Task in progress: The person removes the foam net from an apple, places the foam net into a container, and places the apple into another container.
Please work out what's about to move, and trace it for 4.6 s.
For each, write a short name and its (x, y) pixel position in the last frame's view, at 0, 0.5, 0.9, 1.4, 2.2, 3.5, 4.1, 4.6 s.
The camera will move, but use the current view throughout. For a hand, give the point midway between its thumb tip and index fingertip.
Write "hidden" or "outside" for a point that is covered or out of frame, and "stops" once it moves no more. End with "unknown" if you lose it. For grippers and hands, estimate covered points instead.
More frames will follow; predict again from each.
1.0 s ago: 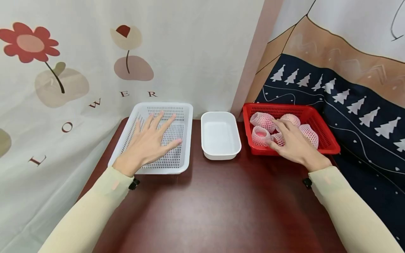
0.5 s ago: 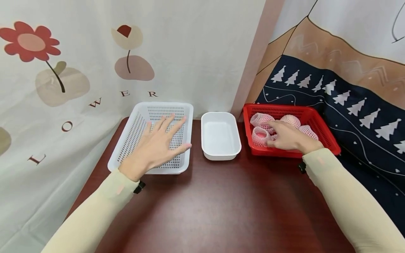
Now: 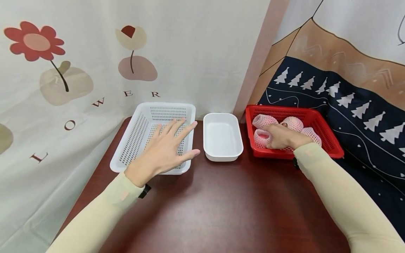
red apple: (261, 139) (261, 139) (260, 139) (262, 136) (269, 128) (252, 136) (249, 139) (245, 141)
white foam net: (261, 138) (260, 139) (260, 138) (262, 135) (269, 128) (257, 136) (253, 138) (250, 140)
left hand: (191, 137) (198, 141) (201, 144) (208, 148) (214, 150) (228, 142) stops
right hand: (257, 137) (256, 138) (255, 138) (257, 134) (261, 127) (251, 136) (247, 138) (244, 140)

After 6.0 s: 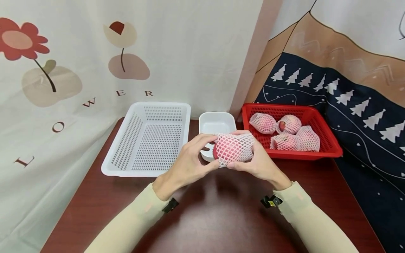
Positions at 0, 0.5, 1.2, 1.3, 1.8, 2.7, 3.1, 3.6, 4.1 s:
red apple: (228, 150) (224, 151) (219, 151) (218, 151) (216, 152) (213, 152) (211, 151) (208, 151) (206, 149)
white foam net: (234, 150) (231, 151) (226, 151) (225, 151) (226, 152) (222, 152) (220, 151) stops
left hand: (213, 150) (214, 151) (210, 153) (209, 153) (209, 153) (205, 154) (204, 153) (201, 152) (200, 151)
right hand: (225, 149) (221, 150) (216, 151) (216, 151) (220, 149) (222, 151) stops

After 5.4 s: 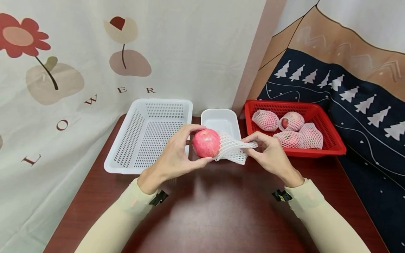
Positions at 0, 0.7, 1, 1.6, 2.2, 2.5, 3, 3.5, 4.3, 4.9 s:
red apple: (206, 143) (202, 143) (202, 140) (204, 140) (204, 142) (204, 143) (200, 141) (197, 139) (195, 139) (193, 137)
white foam net: (232, 147) (232, 145) (229, 147) (230, 146) (229, 149) (230, 148) (230, 144) (231, 135) (220, 139) (216, 140)
left hand: (203, 145) (201, 144) (199, 140) (201, 140) (200, 142) (200, 143) (196, 141) (192, 139) (191, 138) (190, 135)
right hand: (237, 147) (240, 144) (236, 147) (225, 147) (219, 154) (219, 154) (222, 151) (227, 139) (218, 128) (216, 130)

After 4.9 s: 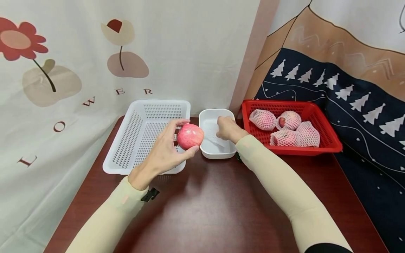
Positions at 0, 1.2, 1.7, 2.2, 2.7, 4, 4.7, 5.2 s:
red apple: (190, 137) (172, 117) (176, 112) (175, 118) (175, 120) (174, 122) (170, 122) (170, 122)
left hand: (187, 135) (173, 116) (172, 109) (169, 117) (169, 121) (171, 117) (183, 131) (193, 143)
right hand: (214, 130) (226, 125) (237, 132) (244, 140) (245, 147) (254, 146) (261, 130) (261, 119)

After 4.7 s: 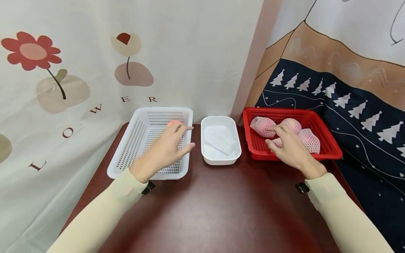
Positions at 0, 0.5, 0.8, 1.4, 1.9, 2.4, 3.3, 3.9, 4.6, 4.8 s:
red apple: (265, 127) (265, 126) (264, 127) (262, 127) (262, 129) (261, 130) (259, 131) (244, 146) (232, 157) (232, 159)
white foam net: (263, 126) (262, 126) (261, 127) (259, 126) (259, 128) (258, 130) (256, 131) (241, 146) (228, 157) (228, 159)
left hand: (187, 136) (196, 148) (202, 153) (215, 155) (226, 154) (236, 154) (226, 152) (210, 152) (198, 156) (199, 158)
right hand: (262, 136) (262, 126) (262, 125) (259, 125) (258, 128) (256, 129) (252, 131) (234, 145) (224, 157) (224, 160)

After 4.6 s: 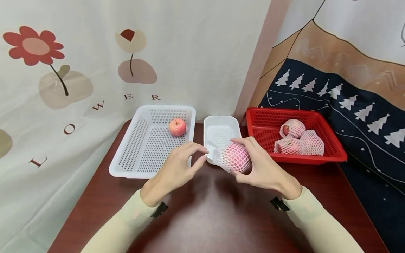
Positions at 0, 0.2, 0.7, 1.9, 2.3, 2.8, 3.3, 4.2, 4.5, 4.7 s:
red apple: (236, 157) (235, 160) (232, 162) (224, 161) (222, 162) (221, 163) (219, 163) (215, 162) stops
white foam net: (232, 157) (232, 160) (228, 162) (225, 162) (225, 163) (226, 164) (225, 164) (224, 162) stops
left hand: (201, 156) (202, 158) (206, 162) (209, 162) (211, 162) (212, 164) (212, 164) (208, 163) stops
right hand: (227, 158) (227, 160) (223, 161) (219, 162) stops

